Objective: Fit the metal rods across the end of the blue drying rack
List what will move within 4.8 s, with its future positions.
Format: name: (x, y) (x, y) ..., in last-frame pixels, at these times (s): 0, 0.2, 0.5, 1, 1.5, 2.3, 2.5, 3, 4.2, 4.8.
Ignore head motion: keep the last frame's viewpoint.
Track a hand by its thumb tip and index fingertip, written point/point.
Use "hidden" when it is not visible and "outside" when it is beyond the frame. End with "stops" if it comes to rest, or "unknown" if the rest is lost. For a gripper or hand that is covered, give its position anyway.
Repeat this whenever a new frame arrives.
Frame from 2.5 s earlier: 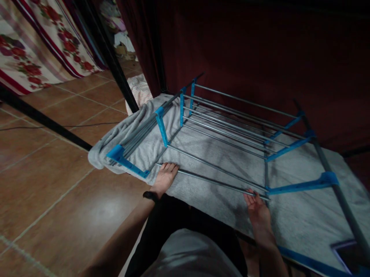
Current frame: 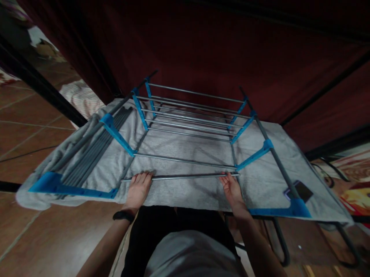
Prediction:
left hand: (150, 181)/(154, 174) (153, 181)/(154, 177) (152, 181)/(155, 177) (150, 181)/(155, 175) (149, 181)/(155, 177) (150, 182)/(157, 175) (151, 182)/(157, 176) (150, 182)/(156, 175) (150, 181)/(156, 175) (152, 177)/(162, 166)
right hand: (228, 173)/(229, 175) (228, 173)/(229, 175) (227, 174)/(228, 174) (228, 173)/(229, 176) (229, 173)/(230, 176) (227, 174)/(229, 176) (227, 174)/(229, 177) (226, 175)/(229, 176) (224, 176)/(226, 176) (208, 180)/(209, 178)

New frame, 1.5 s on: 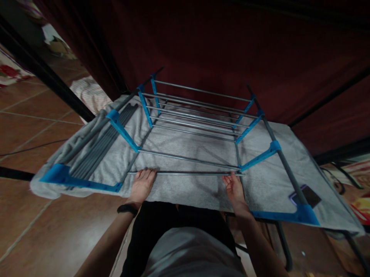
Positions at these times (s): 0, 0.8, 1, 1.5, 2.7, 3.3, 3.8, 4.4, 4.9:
silver metal rod: (186, 173) (188, 173) (189, 174) (187, 174) (186, 175) (189, 175) (188, 177) (183, 174) (180, 169)
left hand: (152, 177)/(158, 173) (153, 178)/(160, 172) (153, 178)/(160, 172) (153, 178)/(159, 172) (153, 177)/(159, 172) (155, 174)/(165, 163) (153, 177)/(161, 169) (149, 179)/(154, 174) (147, 178)/(150, 175)
right hand: (232, 173)/(233, 176) (230, 175)/(232, 177) (230, 174)/(232, 177) (229, 175)/(232, 176) (227, 176)/(229, 176) (211, 179)/(211, 177) (210, 180)/(211, 178) (207, 175)/(209, 173) (204, 165)/(205, 164)

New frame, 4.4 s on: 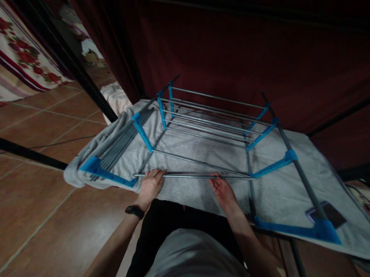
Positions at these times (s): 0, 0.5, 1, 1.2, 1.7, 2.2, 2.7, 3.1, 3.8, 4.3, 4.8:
silver metal rod: (193, 176) (190, 170) (249, 143) (263, 131) (163, 127) (197, 174) (198, 176) (196, 173) (193, 175) stops
left hand: (161, 178)/(166, 174) (160, 176)/(162, 174) (182, 173)/(183, 169) (180, 172)/(181, 167) (174, 166)/(174, 161) (171, 170)/(170, 168) (166, 170)/(164, 170) (161, 170)/(159, 168) (161, 167)/(160, 168) (162, 169)/(158, 171) (162, 169)/(159, 171)
right hand: (217, 179)/(219, 177) (214, 169)/(215, 168) (206, 159)/(203, 156) (217, 153)/(214, 148) (209, 164)/(205, 158) (206, 179)/(200, 173) (210, 182)/(203, 176) (224, 180)/(219, 176) (221, 183)/(218, 180) (221, 184)/(219, 179) (224, 186)/(225, 186)

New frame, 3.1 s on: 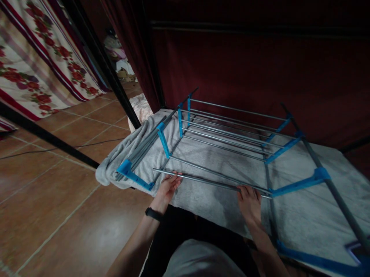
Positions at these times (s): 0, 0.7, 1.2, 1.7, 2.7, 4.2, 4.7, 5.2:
silver metal rod: (211, 182) (208, 184) (205, 183) (205, 183) (202, 183) (213, 184) (212, 182) (212, 185)
left hand: (178, 176)/(176, 174) (178, 173)/(176, 174) (178, 175)/(174, 176) (178, 175)/(175, 176) (178, 176)/(176, 176) (179, 169)/(176, 173) (187, 180)/(188, 178) (183, 184)/(189, 182)
right hand: (240, 193)/(235, 188) (237, 196)/(234, 192) (238, 197)/(235, 191) (241, 200)/(242, 199) (246, 200)/(246, 201) (257, 204)/(257, 202) unknown

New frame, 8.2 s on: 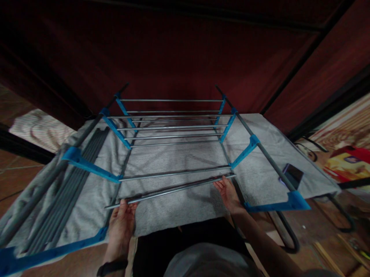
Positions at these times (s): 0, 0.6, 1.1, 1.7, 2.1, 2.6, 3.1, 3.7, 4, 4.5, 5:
left hand: (126, 200)/(124, 206) (125, 200)/(126, 201) (123, 201)/(123, 204) (122, 201)/(125, 204) (123, 200)/(126, 201) (131, 200)/(126, 201) (133, 201)/(126, 201) (133, 202)/(126, 200) (132, 202)/(125, 200) stops

